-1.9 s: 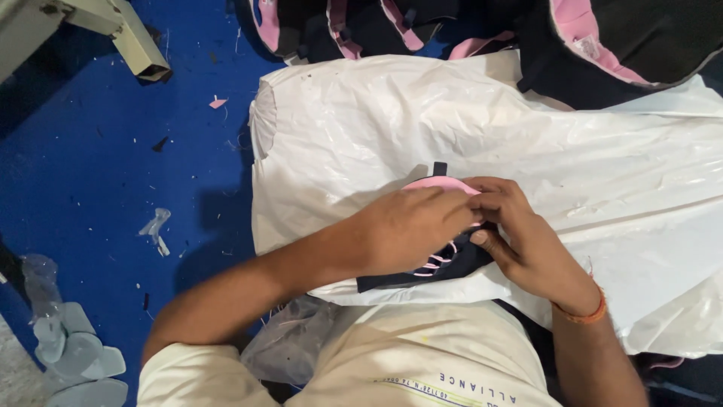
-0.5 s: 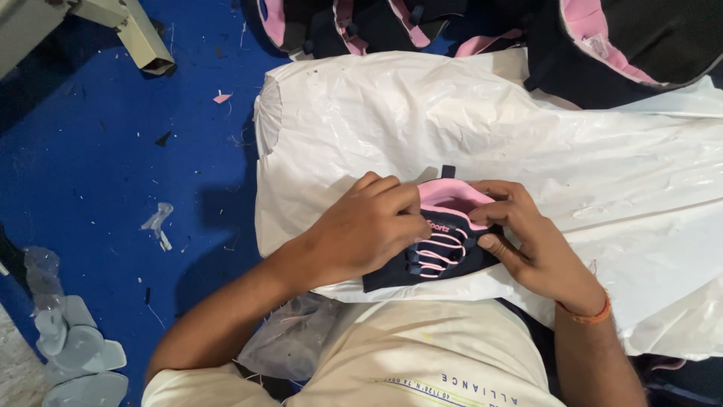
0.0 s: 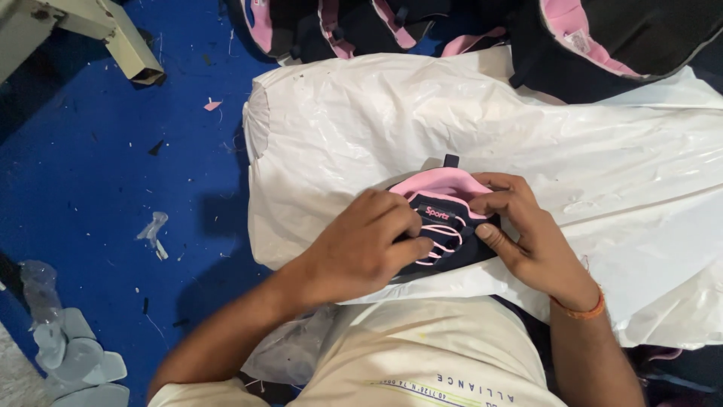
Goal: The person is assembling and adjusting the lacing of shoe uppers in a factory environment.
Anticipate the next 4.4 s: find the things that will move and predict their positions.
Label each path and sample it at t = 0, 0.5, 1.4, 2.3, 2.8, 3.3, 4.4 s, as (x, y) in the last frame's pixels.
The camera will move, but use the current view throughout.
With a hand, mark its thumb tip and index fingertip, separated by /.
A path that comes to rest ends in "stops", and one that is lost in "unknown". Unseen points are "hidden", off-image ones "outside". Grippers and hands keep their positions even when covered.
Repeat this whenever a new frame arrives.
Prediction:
left hand: (413, 257)/(425, 248) (424, 245)/(426, 239) (416, 253)/(420, 243) (415, 254)/(414, 241) (403, 252)/(411, 234) (413, 272)/(426, 259) (423, 260)/(423, 247)
right hand: (477, 231)/(473, 208) (479, 229)/(472, 209) (482, 222)/(472, 203) (482, 216)/(473, 198) (482, 216)/(473, 197) stops

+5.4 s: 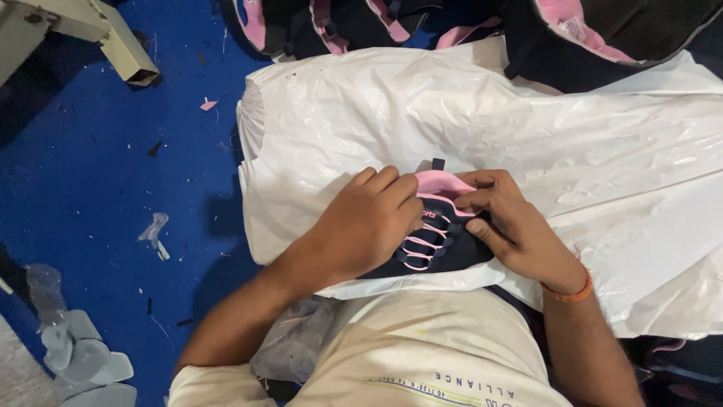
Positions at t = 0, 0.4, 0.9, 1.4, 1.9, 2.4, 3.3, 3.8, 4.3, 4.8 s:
navy shoe upper with pink lining and laces: (429, 231) (430, 231) (425, 231) (426, 238) (468, 232) outside hidden hidden hidden hidden
navy shoe upper with pink lining and laces: (606, 37) (606, 37) (606, 37) (606, 37) (606, 37) (606, 37) (643, 2) (485, 151) (391, 180) (375, 193)
left hand: (417, 229)/(410, 221) (415, 229)/(418, 219) (394, 236)/(402, 208) (398, 253)/(424, 216) (452, 215)/(469, 198) (347, 157)/(347, 134) outside (375, 158)/(393, 86) (318, 229)/(285, 204) (366, 189)/(378, 174)
right hand: (467, 224)/(458, 205) (470, 226)/(460, 206) (472, 233)/(465, 215) (469, 237)/(459, 221) (483, 258)/(485, 202) outside (515, 72)/(534, 25) (593, 141)/(572, 96) (437, 138)/(432, 114) (414, 184)/(413, 169)

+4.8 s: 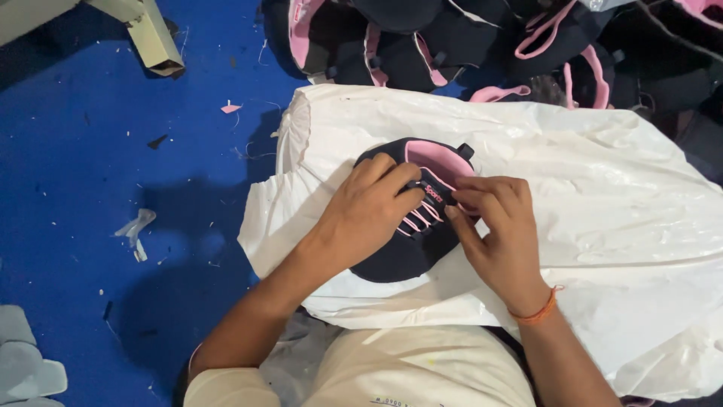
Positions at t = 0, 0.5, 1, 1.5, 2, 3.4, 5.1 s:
navy shoe upper with pink lining and laces: (411, 210) (406, 214) (408, 213) (408, 212) (409, 210) (424, 249) hidden
navy shoe upper with pink lining and laces: (398, 10) (398, 10) (398, 10) (398, 10) (398, 10) (398, 10) outside
left hand: (406, 205)/(420, 193) (395, 202)/(411, 188) (387, 237)/(399, 228) (381, 245)/(391, 235) (382, 249)/(392, 237) (413, 240)/(420, 222) outside
right hand: (452, 207)/(458, 193) (447, 215)/(450, 194) (435, 214)/(447, 191) (452, 211)/(449, 190) (467, 209)/(452, 189) (470, 237)/(459, 211) outside

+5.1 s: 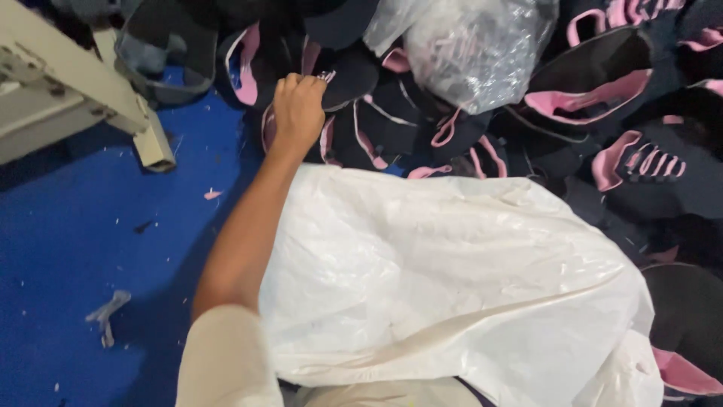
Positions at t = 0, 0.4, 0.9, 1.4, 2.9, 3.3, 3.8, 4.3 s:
navy shoe upper with pink lining and laces: (337, 77) (457, 244) (443, 312) (449, 292) (462, 273) (448, 263) (448, 264) (458, 255)
left hand: (317, 99)/(325, 85) (442, 303)/(459, 279) (375, 305)/(407, 221) (397, 299)/(395, 267) (400, 281)/(394, 258) (391, 278)/(386, 269) (386, 275)/(386, 261) (404, 284)/(411, 272)
right hand: (706, 392)/(688, 319) (482, 293)/(477, 263) (511, 278)/(488, 267) (536, 268)/(504, 250) (470, 312)/(471, 290) (453, 292)/(448, 269) (446, 295)/(440, 269) (459, 288)/(452, 262)

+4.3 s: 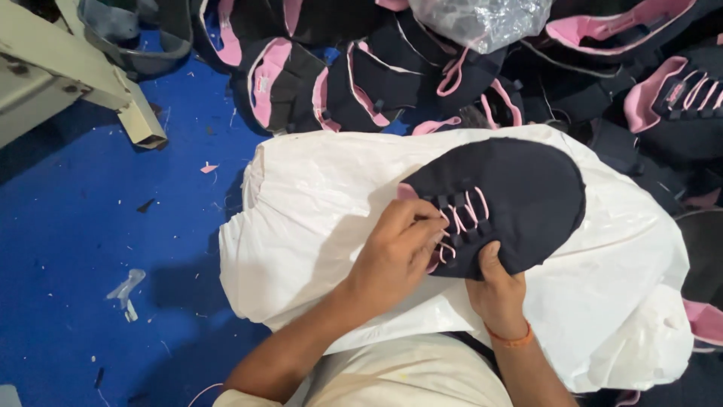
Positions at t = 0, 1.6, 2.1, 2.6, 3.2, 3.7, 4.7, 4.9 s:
navy shoe upper with pink lining and laces: (495, 208) hidden hidden (485, 189) (517, 199) (509, 205) (501, 215) (494, 215)

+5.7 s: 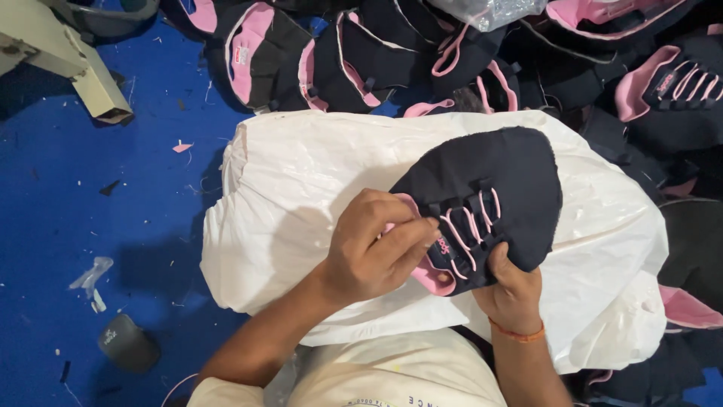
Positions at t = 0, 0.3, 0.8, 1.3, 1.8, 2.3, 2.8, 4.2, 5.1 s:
navy shoe upper with pink lining and laces: (481, 206) (487, 205) (495, 200) (486, 200) (484, 203) (489, 207) (489, 206) (501, 206) (490, 207)
left hand: (439, 232)/(427, 227) (443, 224)/(435, 200) (418, 195)/(423, 177) (417, 187)/(423, 171) (412, 224)/(416, 216) (423, 223)/(418, 215) (421, 218)/(417, 205) (469, 247)/(464, 233) (456, 256)/(454, 250)
right hand: (501, 243)/(490, 206) (494, 245)/(484, 201) (483, 243)/(479, 208) (487, 240)/(488, 201) (501, 244)/(499, 203) (497, 249)/(494, 209) (491, 250)/(491, 209) (469, 251)/(467, 230) (466, 250)/(465, 232)

